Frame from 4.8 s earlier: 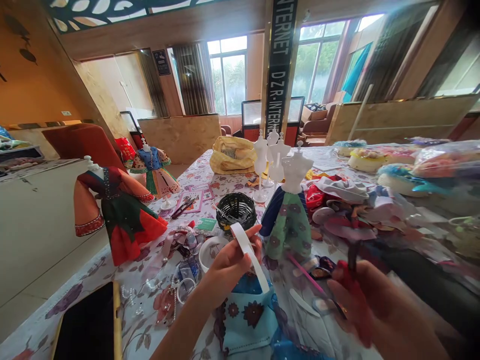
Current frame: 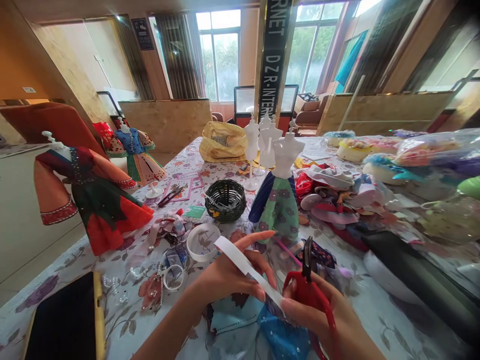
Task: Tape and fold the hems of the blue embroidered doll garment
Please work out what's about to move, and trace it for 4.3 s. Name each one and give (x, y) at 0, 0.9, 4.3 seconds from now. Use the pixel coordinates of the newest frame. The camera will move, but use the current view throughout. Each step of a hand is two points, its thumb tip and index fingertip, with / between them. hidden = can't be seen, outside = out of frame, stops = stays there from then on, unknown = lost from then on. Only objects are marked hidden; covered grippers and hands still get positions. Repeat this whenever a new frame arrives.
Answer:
white tape strip: (248, 269) (240, 270) (234, 265)
red-handled scissors: (308, 290) (295, 306) hidden
left hand: (270, 304)/(275, 235) (254, 314)/(274, 260) (240, 294)/(263, 254)
right hand: (278, 297)/(286, 297) (272, 329)/(270, 313) unknown

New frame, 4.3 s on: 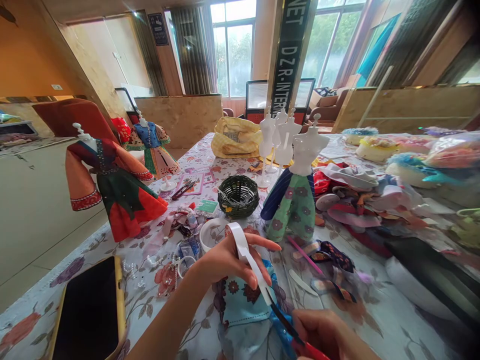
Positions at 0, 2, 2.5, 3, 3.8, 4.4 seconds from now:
white tape strip: (249, 259) (252, 257) (252, 257) (257, 253) (262, 259) (263, 264)
red-handled scissors: hidden hidden hidden (323, 291) (333, 287) (328, 284)
left hand: (257, 288)/(278, 251) (262, 284)/(281, 250) (262, 283)/(280, 248) (278, 280)/(282, 245) (295, 293)/(293, 252) (302, 299)/(300, 254)

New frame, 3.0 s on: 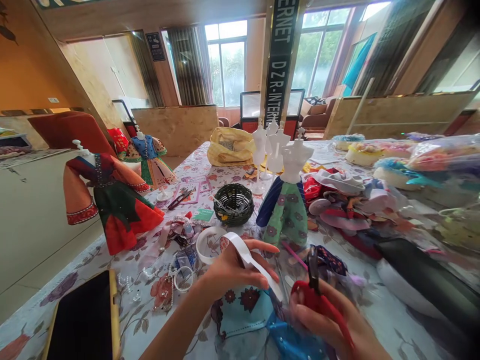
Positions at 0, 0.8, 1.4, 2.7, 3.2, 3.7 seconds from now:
white tape strip: (252, 261) (257, 267) (258, 272) (254, 265) (252, 261) (250, 258)
red-handled scissors: (315, 295) (324, 291) (320, 289) (318, 292) (324, 289) (325, 291)
left hand: (271, 286)/(276, 252) (288, 299)/(286, 258) (295, 305)/(293, 260) (287, 290)/(287, 261) (285, 288)/(279, 255) (283, 281)/(277, 251)
right hand: (292, 300)/(295, 301) (293, 291)/(303, 289) (289, 294)/(299, 290) (290, 281)/(296, 294) (294, 285)/(294, 287) (294, 292)/(296, 292)

